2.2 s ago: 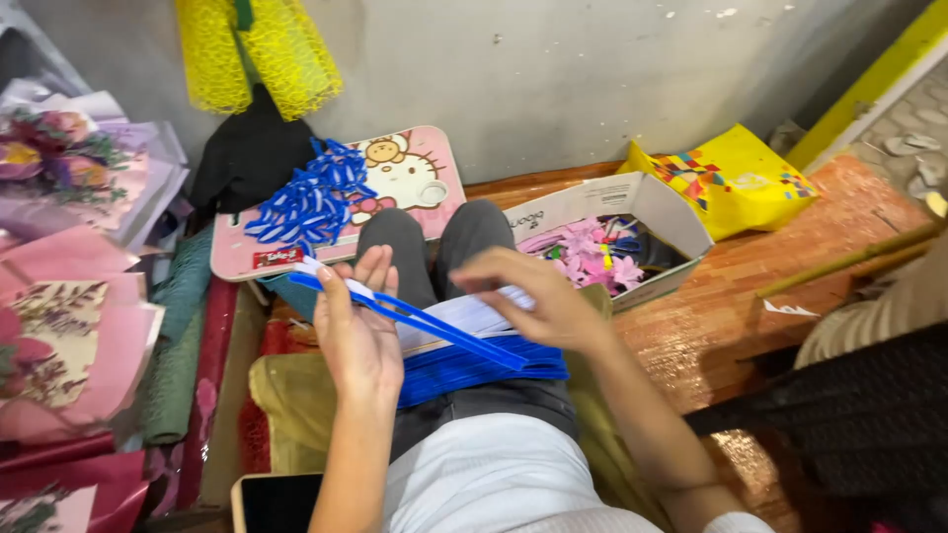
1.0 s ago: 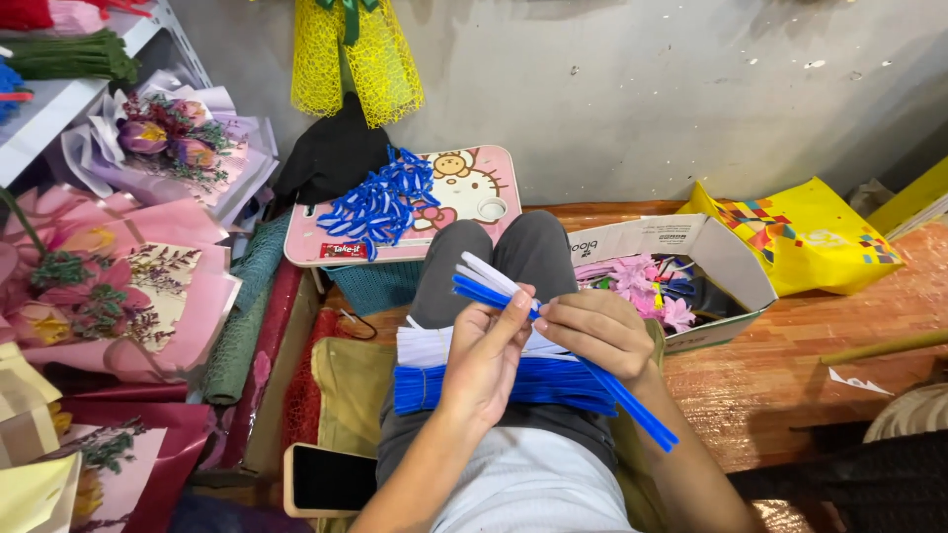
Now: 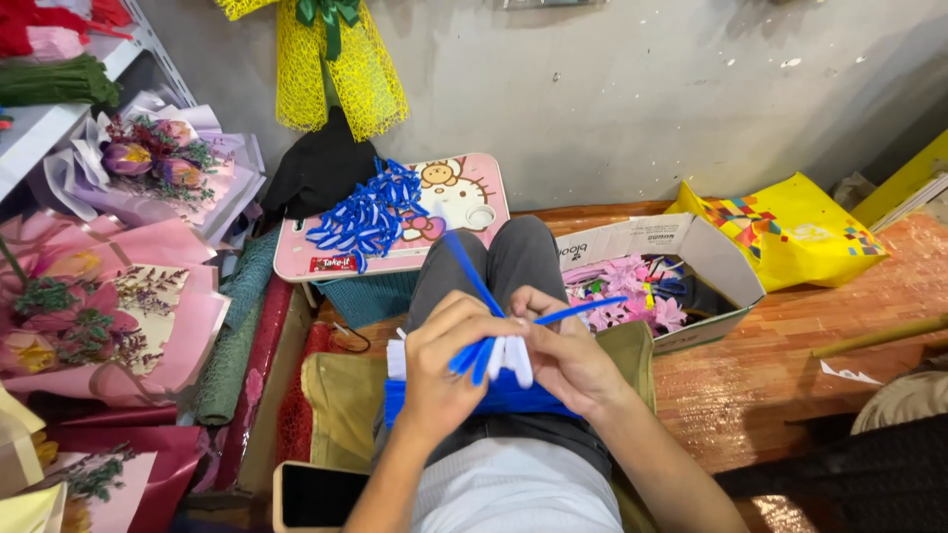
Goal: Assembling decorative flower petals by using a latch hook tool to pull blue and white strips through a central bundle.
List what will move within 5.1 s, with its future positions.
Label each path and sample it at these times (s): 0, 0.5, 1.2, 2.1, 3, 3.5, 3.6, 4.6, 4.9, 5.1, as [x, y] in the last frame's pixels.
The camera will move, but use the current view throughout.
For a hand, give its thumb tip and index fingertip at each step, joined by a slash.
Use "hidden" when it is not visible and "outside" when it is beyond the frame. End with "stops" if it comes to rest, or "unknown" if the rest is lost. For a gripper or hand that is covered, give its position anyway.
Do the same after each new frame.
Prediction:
blue and white pipe cleaner bunch: [507, 332] [515, 326] [507, 319] [505, 336] [528, 300] [502, 290] [494, 287] [497, 294] [516, 305] [526, 321]
left hand: [514, 327]/[526, 337] [511, 325]/[515, 333] [497, 314]/[485, 298] [511, 341]/[500, 327] [530, 311]/[541, 310] [507, 284]/[514, 284] [493, 280]/[500, 284] [495, 286]/[506, 289] [524, 309]/[525, 312] [536, 325]/[538, 335]
right hand: [518, 326]/[517, 315] [522, 329]/[519, 322] [524, 330]/[524, 315] [514, 340]/[510, 331] [545, 286]/[560, 259] [556, 288]/[555, 304] [550, 301]/[538, 327] [543, 301]/[531, 294] [569, 306]/[569, 237] [576, 306]/[561, 302]

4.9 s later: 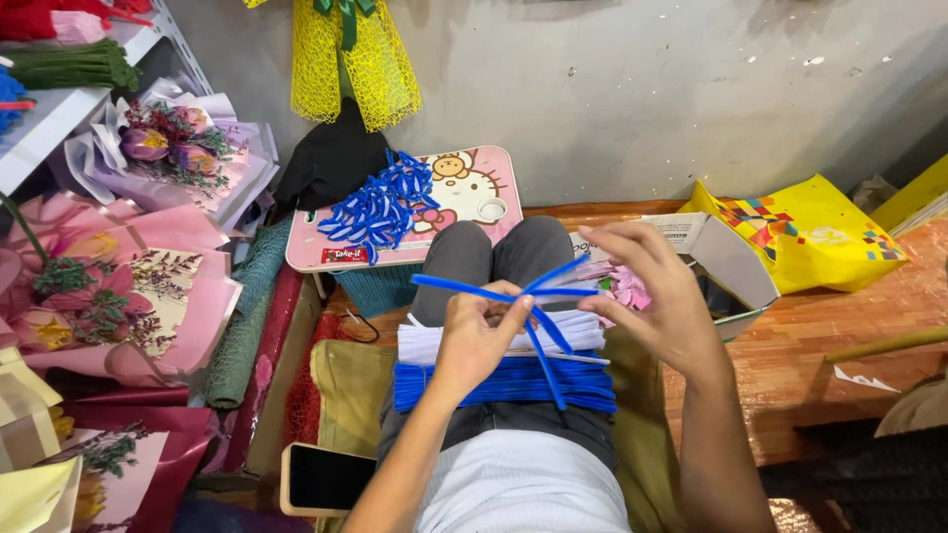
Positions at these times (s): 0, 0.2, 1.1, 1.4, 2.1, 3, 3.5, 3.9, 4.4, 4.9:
blue and white pipe cleaner bunch: [526, 298] [535, 313] [477, 271] [471, 272] [493, 303] [513, 307] [492, 280] [502, 292] [443, 293] [483, 294]
thin wooden stick: [533, 354] [533, 354] [533, 354] hidden hidden [595, 222] [616, 207] [621, 198] [513, 269] [504, 318]
left hand: [534, 302]/[534, 306] [545, 319]/[547, 328] [484, 276]/[487, 278] [469, 271]/[472, 283] [490, 292]/[479, 314] [512, 308]/[510, 310] [492, 281]/[491, 276] [499, 286]/[502, 292] [451, 287]/[465, 294] [474, 283]/[483, 294]
right hand: [579, 299]/[582, 230] [587, 299]/[572, 295] [561, 284]/[551, 291] [513, 354]/[514, 350] [627, 298]/[626, 313] [617, 248]/[581, 220] [633, 230]/[600, 224] [636, 222]/[614, 213] [551, 282]/[540, 277] [550, 352]/[543, 359]

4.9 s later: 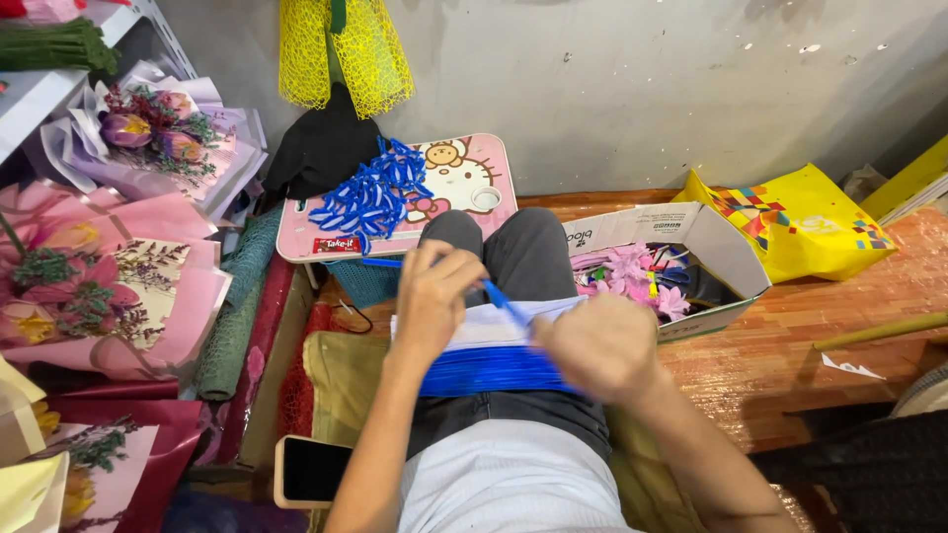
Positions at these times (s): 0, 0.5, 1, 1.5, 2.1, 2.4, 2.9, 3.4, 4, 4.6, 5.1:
blue and white pipe cleaner bunch: [481, 284] [494, 294] [502, 286] [524, 300] [505, 294] [522, 291] [523, 287] [537, 279] [534, 285] [539, 300] [545, 307]
thin wooden stick: [504, 307] [492, 379] [518, 368] [534, 235] [532, 239] [531, 240] [533, 249] [535, 248] [526, 266] [516, 286] hidden
left hand: [472, 273]/[481, 284] [496, 282]/[491, 290] [507, 276]/[502, 280] [530, 301]/[523, 311] [502, 283]/[500, 297] [518, 291]/[515, 303] [516, 286]/[516, 294] [531, 281]/[530, 286] [533, 290]/[531, 279] [541, 287]/[541, 303] [547, 297]/[549, 308]
right hand: [551, 343]/[544, 350] [529, 366]/[515, 377] [554, 345]/[547, 369] [571, 243]/[567, 264] [559, 314]/[565, 332] [567, 253]/[577, 265] [569, 261]/[581, 276] [573, 255]/[576, 273] [560, 264]/[559, 281] [568, 288]/[563, 285] [588, 289]/[556, 280]

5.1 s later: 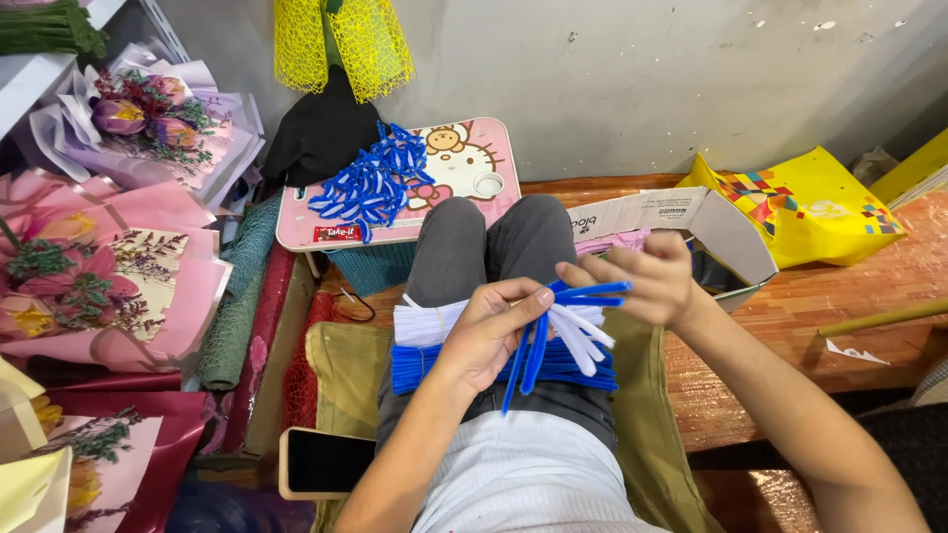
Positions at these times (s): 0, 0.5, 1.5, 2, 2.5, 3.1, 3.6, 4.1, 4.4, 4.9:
blue and white pipe cleaner bunch: [552, 302] [535, 298] [393, 249] [399, 259] [436, 270] [355, 245] [450, 275] [436, 274] [464, 274] [459, 264]
thin wooden stick: hidden hidden [564, 247] [562, 199] [563, 200] [410, 382] [608, 216] [573, 225] [457, 350] [461, 343]
left hand: [555, 292]/[556, 303] [535, 299]/[535, 296] [382, 247]/[376, 222] [388, 265]/[367, 229] [409, 283]/[409, 266] [354, 237]/[378, 243] [464, 265]/[464, 270] [444, 284]/[469, 241] [460, 264]/[452, 276] [460, 259]/[448, 262]
right hand: [599, 284]/[564, 274] [553, 285]/[553, 280] [569, 267]/[564, 264] [558, 237]/[557, 219] [561, 232]/[568, 219] [447, 390]/[441, 383] [616, 233]/[618, 246] [571, 252]/[583, 261] [489, 289]/[501, 291] [484, 328]/[495, 328]

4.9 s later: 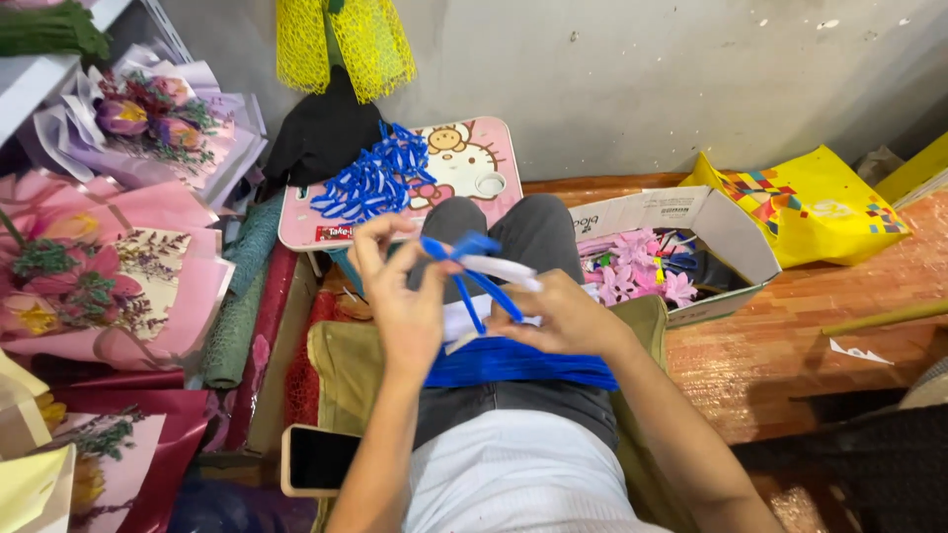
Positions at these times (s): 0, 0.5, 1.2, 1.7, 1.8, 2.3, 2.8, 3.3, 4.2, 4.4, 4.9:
blue and white pipe cleaner bunch: [462, 262] [459, 282] [494, 287] [481, 280] [492, 284] [490, 280] [488, 274] [494, 269] [486, 252] stops
thin wooden stick: [465, 341] [473, 348] [509, 239] [503, 240] [497, 247] [500, 242] [535, 281] hidden hidden hidden hidden
left hand: [464, 257]/[451, 260] [453, 257]/[455, 258] [504, 279]/[495, 268] [495, 273]/[489, 283] [498, 269]/[498, 273] [496, 269]/[489, 274] [496, 266]/[496, 264] [512, 274]/[507, 272] [485, 249]/[483, 257] [500, 251]/[493, 249] [487, 245]/[486, 252]
right hand: [487, 326]/[499, 326] [496, 335]/[503, 336] [517, 254]/[529, 263] [516, 259]/[525, 263] [508, 259]/[519, 264] [514, 261]/[522, 266] [522, 280]/[531, 290] [527, 270]/[531, 272] [535, 270]/[519, 265] [542, 261]/[528, 261] [547, 246]/[544, 257]

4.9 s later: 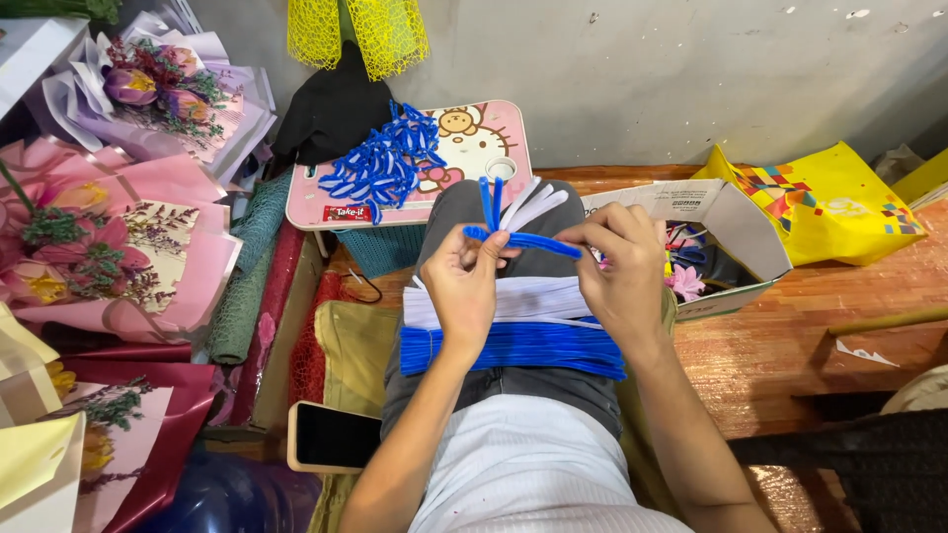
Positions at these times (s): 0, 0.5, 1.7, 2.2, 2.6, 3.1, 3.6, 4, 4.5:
blue and white pipe cleaner bunch: [502, 234] [445, 215] [497, 234] [493, 233] [496, 237] [485, 235] stops
thin wooden stick: hidden [534, 268] [516, 337] stops
left hand: [502, 230]/[501, 238] [444, 213]/[443, 220] [497, 239]/[494, 242] [499, 235]/[499, 244] [499, 236]/[498, 248] [490, 234]/[489, 246] stops
right hand: [565, 233]/[561, 244] [564, 283]/[559, 284] [520, 262]/[508, 263] [524, 248]/[524, 246] [524, 252]/[520, 252] [519, 246]/[518, 247] [518, 251]/[519, 254] [524, 246]/[525, 247] [506, 278]/[508, 276]

